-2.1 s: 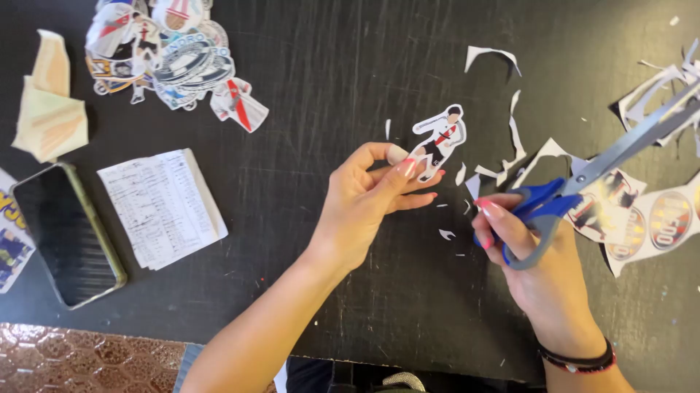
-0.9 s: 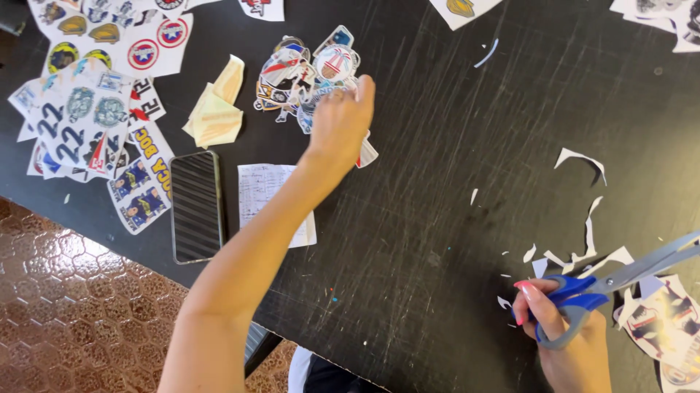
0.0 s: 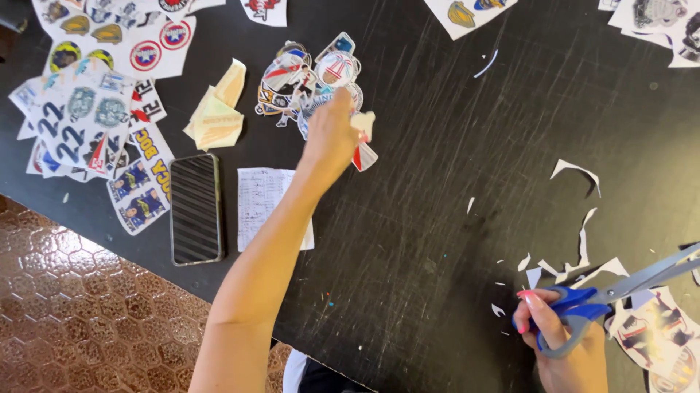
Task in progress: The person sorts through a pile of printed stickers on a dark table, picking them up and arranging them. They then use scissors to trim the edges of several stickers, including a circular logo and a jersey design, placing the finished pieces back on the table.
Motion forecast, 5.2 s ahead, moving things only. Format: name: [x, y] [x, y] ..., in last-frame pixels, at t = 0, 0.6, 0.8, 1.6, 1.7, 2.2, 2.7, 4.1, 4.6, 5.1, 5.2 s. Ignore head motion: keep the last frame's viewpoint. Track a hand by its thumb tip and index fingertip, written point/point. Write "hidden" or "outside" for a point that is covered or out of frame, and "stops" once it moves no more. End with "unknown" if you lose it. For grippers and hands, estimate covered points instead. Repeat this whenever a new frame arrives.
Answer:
blue and grey scissors: [602, 297] [606, 295] [606, 295] [607, 294] [606, 293] [607, 292] [608, 293] [555, 326] [557, 319] stops
white-shirted footballer sticker: hidden hidden [310, 90] [310, 81] [310, 81] [296, 7] [325, 0] stops
round white and red logo sticker: [337, 71] [337, 71] [337, 71] [337, 71] [337, 71] [337, 71] [348, 70] [397, 45] stops
red number 10 jersey sticker: hidden hidden hidden hidden hidden hidden hidden [342, 64] [372, 83] [393, 103] [393, 103]
Cilindro stadium sticker: [317, 106] [317, 106] [317, 106] [317, 106] [317, 106] [317, 106] [317, 106] [317, 106] [317, 106] [317, 106] [335, 109]
left hand: [360, 135]/[348, 114] [327, 92]/[287, 73] [307, 100]/[282, 78] [315, 96]/[281, 53] [334, 110]/[308, 41] [300, 2]/outside [338, 83]/[357, 53] [333, 68]/[350, 34] [368, 68]/[366, 42] [323, 129]/[335, 92] [305, 103]/[323, 86]
right hand: [530, 295]/[523, 303] [535, 294]/[524, 301] [534, 294]/[523, 302] [538, 299]/[521, 304] [538, 299]/[520, 301] [536, 298]/[519, 302] [538, 300]/[521, 302] [518, 318]/[508, 330] [518, 310]/[507, 330] [514, 307]/[506, 326] [515, 306]/[505, 325]

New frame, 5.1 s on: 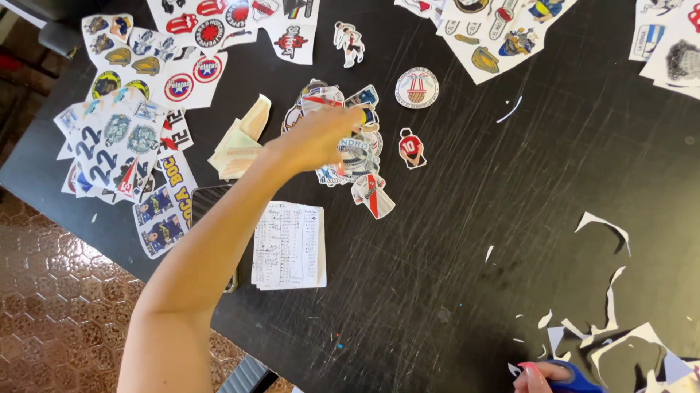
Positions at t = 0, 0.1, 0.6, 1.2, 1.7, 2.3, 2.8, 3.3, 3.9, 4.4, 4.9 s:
blue and grey scissors: [574, 379] [571, 378] [513, 363] outside stops
Cilindro stadium sticker: [354, 155] [351, 149] [331, 136] [346, 150] [340, 141] [448, 103] [445, 128] stops
round blue and white striped sticker: hidden hidden hidden hidden hidden [330, 148] [330, 141] [341, 139] [446, 118] [451, 145] [455, 172]
small white and turquoise figure sticker: hidden hidden hidden hidden hidden hidden hidden hidden [305, 139] [320, 145] [324, 144]
left hand: [339, 163]/[353, 128] [323, 138]/[341, 123] [319, 129]/[319, 114] [341, 141]/[326, 122] [342, 165]/[338, 126] [335, 161]/[331, 123] [343, 158]/[331, 120] [340, 158]/[335, 125] [321, 137]/[301, 126] [333, 146]/[320, 128] [334, 150]/[324, 126]
right hand: [528, 360]/[518, 380] [529, 360]/[518, 378] [531, 391]/[517, 370] [359, 167]/[385, 147] [357, 148]/[365, 139] [469, 110]/[473, 105] [340, 147]/[350, 133] [347, 147]/[351, 143] [460, 107]/[459, 125] [399, 132]/[409, 131] [349, 152]/[354, 149]

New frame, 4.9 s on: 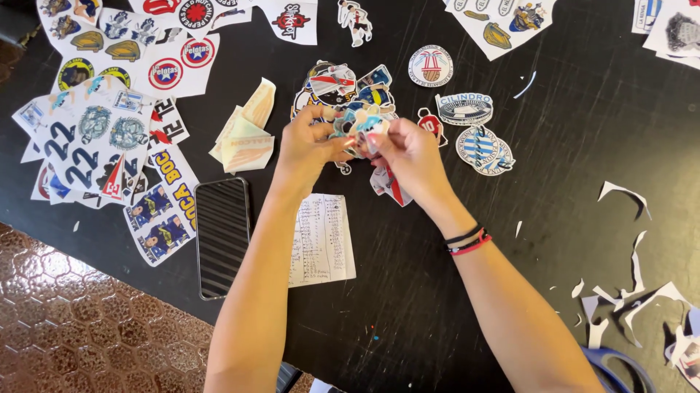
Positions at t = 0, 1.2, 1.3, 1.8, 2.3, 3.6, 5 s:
red number 10 jersey sticker: hidden [328, 107] [243, 90] [244, 102] [242, 102] [275, 104] [419, 115]
small white and turquoise figure sticker: [370, 126] [438, 197] stops
white jersey sticker with red sash: [332, 80] [332, 80] [332, 80] [332, 80] [329, 80] [412, 135] [398, 181]
turquoise group portrait sticker: hidden [325, 87] [237, 70] [228, 85] [227, 83] [263, 82] [297, 110]
left hand: [353, 138]/[338, 113] [313, 120]/[290, 97] [247, 104]/[225, 99] [226, 103]/[206, 105] [228, 104]/[206, 103] [263, 101]/[255, 95] [297, 110]/[280, 111]
right hand: [371, 138]/[373, 135] [402, 132]/[406, 119] [437, 119]/[436, 110] [341, 86]/[365, 68] [332, 72]/[345, 69] [386, 111]/[386, 116] [419, 125]/[429, 120]

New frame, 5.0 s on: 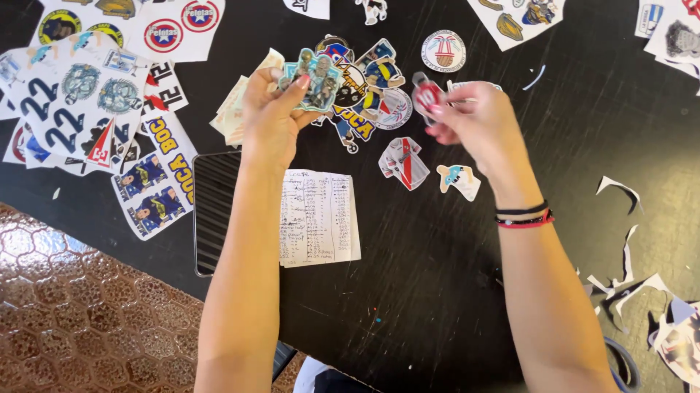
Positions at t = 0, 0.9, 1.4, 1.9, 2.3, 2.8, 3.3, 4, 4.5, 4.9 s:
red number 10 jersey sticker: [430, 98] hidden hidden [435, 113] stops
turquoise group portrait sticker: [308, 83] [384, 133] [322, 104] [261, 95] [266, 87] [272, 76] [268, 78] [264, 74] [271, 77] [287, 76]
round black band sticker: [348, 85] [348, 85] [344, 87] [341, 89] [353, 94] [357, 105] [365, 88] [325, 78] [327, 73] [354, 63]
round black band sticker: hidden hidden hidden [311, 83] [311, 83] [311, 83] [315, 66] [308, 71] [311, 73] [327, 61]
left hand: [309, 83]/[291, 83] [369, 115]/[362, 102] [325, 91]/[318, 71] [269, 89]/[252, 72] [307, 102]/[263, 56] [310, 85]/[272, 58] [300, 75]/[267, 56] [297, 74]/[262, 60] [299, 87]/[269, 61] [326, 68]/[299, 51]
right hand: [431, 107]/[440, 104] [406, 129]/[407, 124] [392, 95]/[393, 85] [334, 79]/[349, 58] [337, 75]/[335, 79] [343, 81]/[340, 86] [369, 62]/[366, 67] [326, 59]/[325, 66] [340, 54]/[334, 59] [367, 39]/[362, 42]

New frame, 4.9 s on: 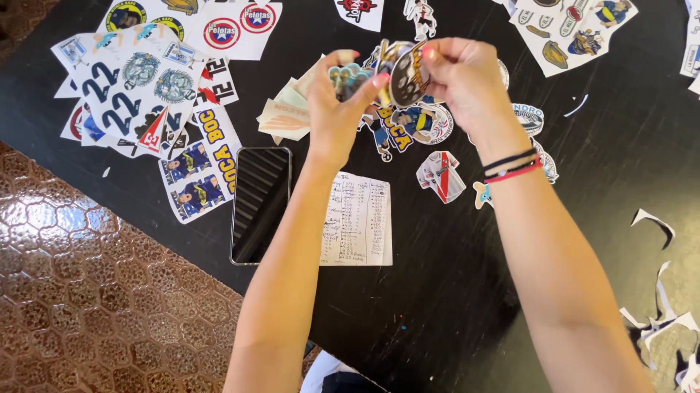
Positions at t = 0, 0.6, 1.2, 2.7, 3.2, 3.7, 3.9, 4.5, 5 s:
turquoise group portrait sticker: [350, 81] [347, 80] hidden [329, 133] stops
round black band sticker: [409, 74] [438, 83] [362, 44] [328, 56] stops
yellow BOCA lettering sticker: [379, 71] [379, 71] [379, 71] [387, 143] [391, 143] [400, 94] [378, 85] [400, 89] hidden
yellow BOCA lettering sticker: [395, 129] [395, 129] [395, 129] [395, 129] [395, 129] [417, 117] [435, 93] [393, 88] [355, 170]
blue-shirted footballer sticker: [380, 138] hidden hidden hidden hidden hidden [381, 133] [405, 167] [405, 167]
left hand: [385, 76]/[357, 58] [377, 82]/[353, 71] [319, 121]/[289, 91] [373, 157]/[375, 114] [355, 158]/[371, 120] [370, 116]/[387, 102] [383, 96]/[395, 99] [400, 123]/[382, 142] [367, 161]/[360, 126]
right hand: [423, 53]/[417, 55] [451, 68]/[446, 50] [379, 22]/[369, 10] [398, 155]/[407, 132] [401, 159]/[404, 129] [413, 128]/[421, 112] [435, 112]/[438, 103] [392, 109]/[399, 107] [423, 145]/[427, 132]

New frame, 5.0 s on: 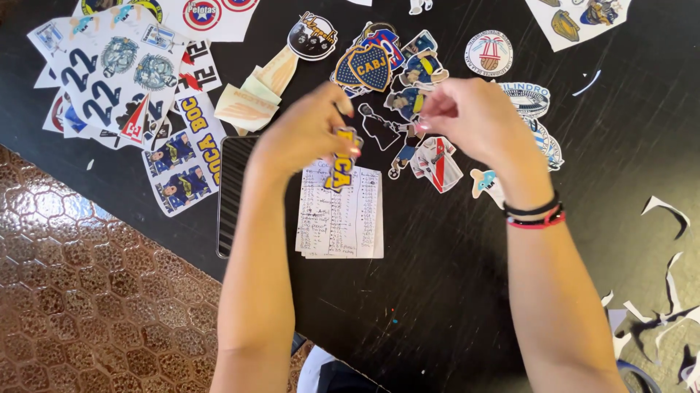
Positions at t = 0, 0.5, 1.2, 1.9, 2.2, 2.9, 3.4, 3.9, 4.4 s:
CABJ shield sticker: [370, 67] [370, 67] [370, 67] [370, 67] [350, 68] [349, 41] [406, 42] [480, 18] [341, 8]
CABJ shield sticker: [346, 71] hidden hidden hidden hidden hidden [368, 60] [464, 11] hidden
white-backed footballer sticker: hidden [393, 123] [386, 119] [304, 44] [297, 41] [308, 46] [332, 52] [356, 58] [356, 58]
left hand: [358, 150]/[350, 113] [394, 129]/[387, 76] [388, 144]/[387, 87] [289, 48]/[264, 49] [286, 48]/[260, 52] [299, 50]/[266, 51] [353, 80]/[359, 76] [293, 63]/[273, 44] [260, 93]/[236, 74]
right hand: [417, 132]/[422, 118] [397, 152]/[420, 111] [396, 133]/[403, 106] [366, 71]/[368, 41] [359, 89]/[351, 69] [361, 28]/[362, 26] [422, 17]/[418, 36] [487, 7]/[482, 9] outside

